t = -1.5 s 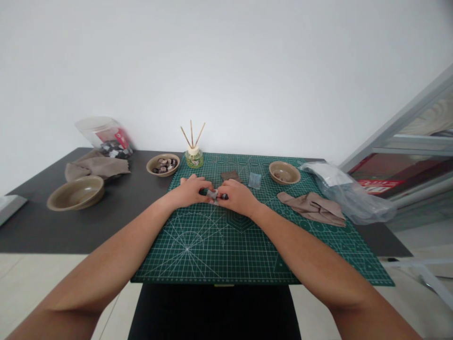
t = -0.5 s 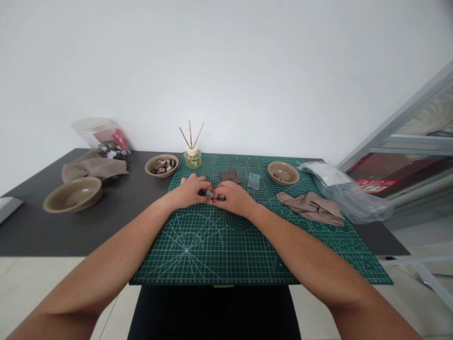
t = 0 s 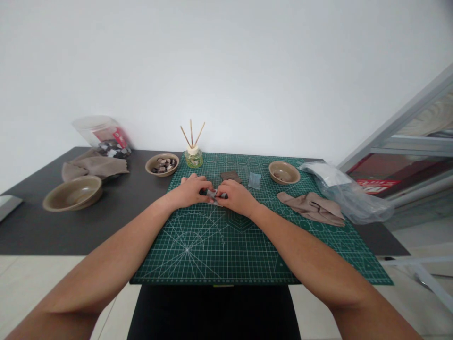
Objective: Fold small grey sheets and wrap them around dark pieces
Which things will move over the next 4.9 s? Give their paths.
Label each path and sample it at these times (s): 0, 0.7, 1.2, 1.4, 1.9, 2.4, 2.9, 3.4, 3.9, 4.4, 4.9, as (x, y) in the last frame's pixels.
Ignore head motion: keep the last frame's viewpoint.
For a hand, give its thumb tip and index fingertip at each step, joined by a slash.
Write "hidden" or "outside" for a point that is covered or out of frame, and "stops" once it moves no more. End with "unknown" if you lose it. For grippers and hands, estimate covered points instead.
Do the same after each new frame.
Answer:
small dark piece: (210, 193) (210, 192) (209, 193) (210, 193) (209, 193) (209, 193) (214, 195) (213, 194) (205, 181) (203, 175) (202, 172)
left hand: (214, 201)/(210, 196) (213, 202)/(211, 196) (214, 202)/(210, 196) (214, 202)/(210, 196) (214, 202)/(210, 196) (213, 202)/(210, 196) (215, 200)/(212, 194) (214, 199)/(214, 197) (209, 181)/(206, 178) (207, 178)/(205, 175) (207, 175)/(205, 172)
right hand: (214, 201)/(218, 201) (215, 200)/(219, 200) (218, 200)/(222, 200) (215, 199)/(218, 200) (215, 202)/(220, 201) (214, 202)/(219, 201) (217, 192)/(215, 191) (216, 204)/(216, 192) (219, 190)/(221, 188) (220, 189)/(218, 187) (218, 189)/(215, 189)

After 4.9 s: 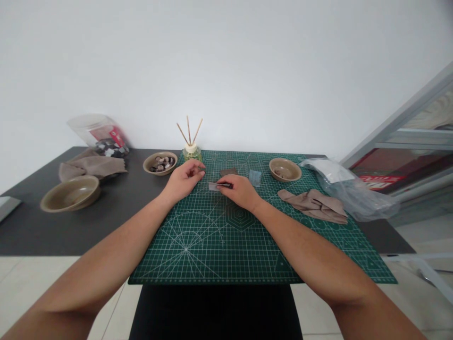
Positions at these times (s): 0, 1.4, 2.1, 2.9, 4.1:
small dark piece: (200, 170) (205, 178) (207, 179) (207, 178) (210, 176)
left hand: (206, 173)/(204, 169) (211, 183)/(206, 183) (211, 183)/(206, 182) (211, 185)/(206, 182) (214, 182)/(206, 181)
right hand: (218, 188)/(215, 187) (218, 189)/(204, 176) (219, 187)/(206, 174) stops

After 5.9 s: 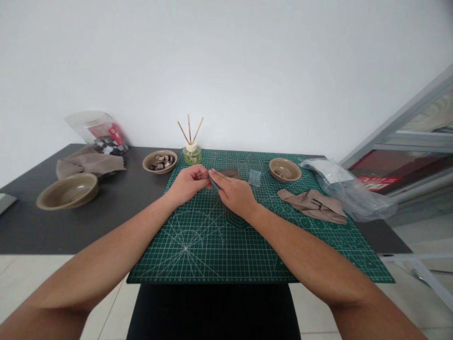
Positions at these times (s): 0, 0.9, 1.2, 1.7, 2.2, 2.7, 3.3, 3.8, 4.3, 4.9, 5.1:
left hand: (211, 182)/(207, 181) (213, 179)/(205, 175) (214, 180)/(204, 176) (210, 175)/(202, 169) (215, 182)/(212, 173) (217, 187)/(212, 182) stops
right hand: (220, 188)/(207, 171) (222, 186)/(210, 169) (221, 186)/(208, 170) (223, 181)/(212, 170) (220, 180)/(212, 176) (215, 182)/(215, 182) (214, 183)/(215, 185) stops

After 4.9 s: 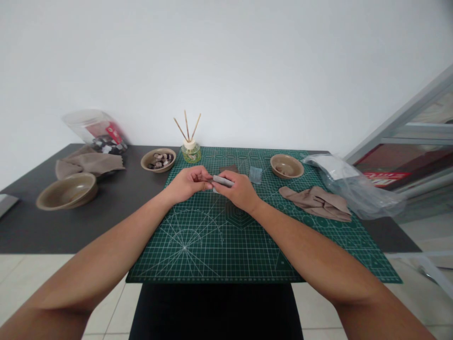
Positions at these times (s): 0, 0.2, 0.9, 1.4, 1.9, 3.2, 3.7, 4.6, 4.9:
right hand: (212, 184)/(215, 185) (212, 184)/(215, 185) (212, 185)/(214, 184) (212, 185)/(217, 186) (211, 184)/(214, 188) (212, 182)/(212, 183) (218, 176)/(217, 177) (212, 179)/(216, 181) (212, 180)/(215, 182)

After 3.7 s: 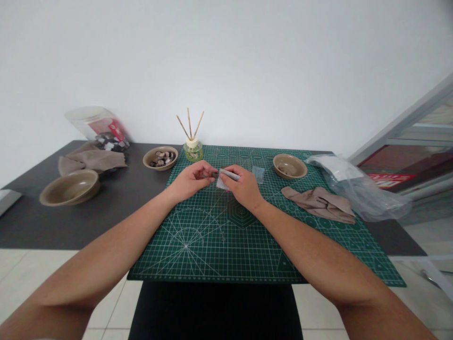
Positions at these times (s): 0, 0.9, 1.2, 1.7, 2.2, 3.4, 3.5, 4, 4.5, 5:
small grey sheet: (226, 178) (225, 181) (225, 180) (225, 180) (225, 180) (208, 176) (206, 181) (209, 181) (206, 178) (207, 177)
left hand: (215, 181)/(213, 174) (217, 185)/(213, 181) (217, 185)/(213, 182) (217, 186)/(213, 183) (217, 186)/(213, 184) (191, 158)/(194, 163) (194, 160)/(196, 168) (199, 175)/(193, 173) stops
right hand: (220, 175)/(219, 175) (214, 178)/(218, 180) (214, 179)/(217, 181) (214, 180)/(217, 181) (215, 181)/(216, 181) (221, 179)/(207, 170) (218, 182)/(207, 176) (217, 183)/(214, 186) (217, 187)/(206, 186) (213, 192)/(203, 188)

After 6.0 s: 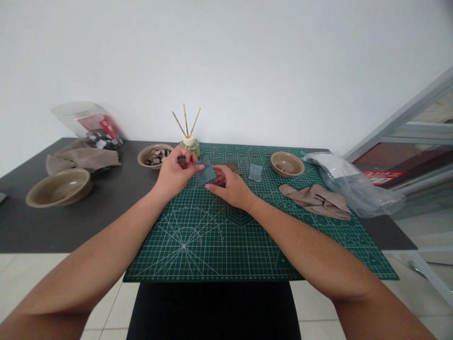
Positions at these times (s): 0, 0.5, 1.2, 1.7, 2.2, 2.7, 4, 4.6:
small dark piece: hidden hidden hidden (197, 160) (205, 168) (208, 169) (203, 173) (204, 172)
small grey sheet: (205, 176) (212, 181) (215, 191) (214, 191) (224, 178) (218, 174) (211, 176) (211, 176)
left hand: (203, 168)/(186, 163) (207, 175)/(193, 165) (202, 163)/(206, 164) (203, 162)/(196, 158) (211, 172)/(203, 166) (212, 176)/(205, 170) stops
right hand: (205, 187)/(208, 169) (214, 195)/(198, 173) (211, 195)/(209, 194) (209, 194)/(215, 197) (220, 176)/(210, 173) (218, 175)/(208, 167) (212, 180)/(203, 169) (212, 180)/(204, 169)

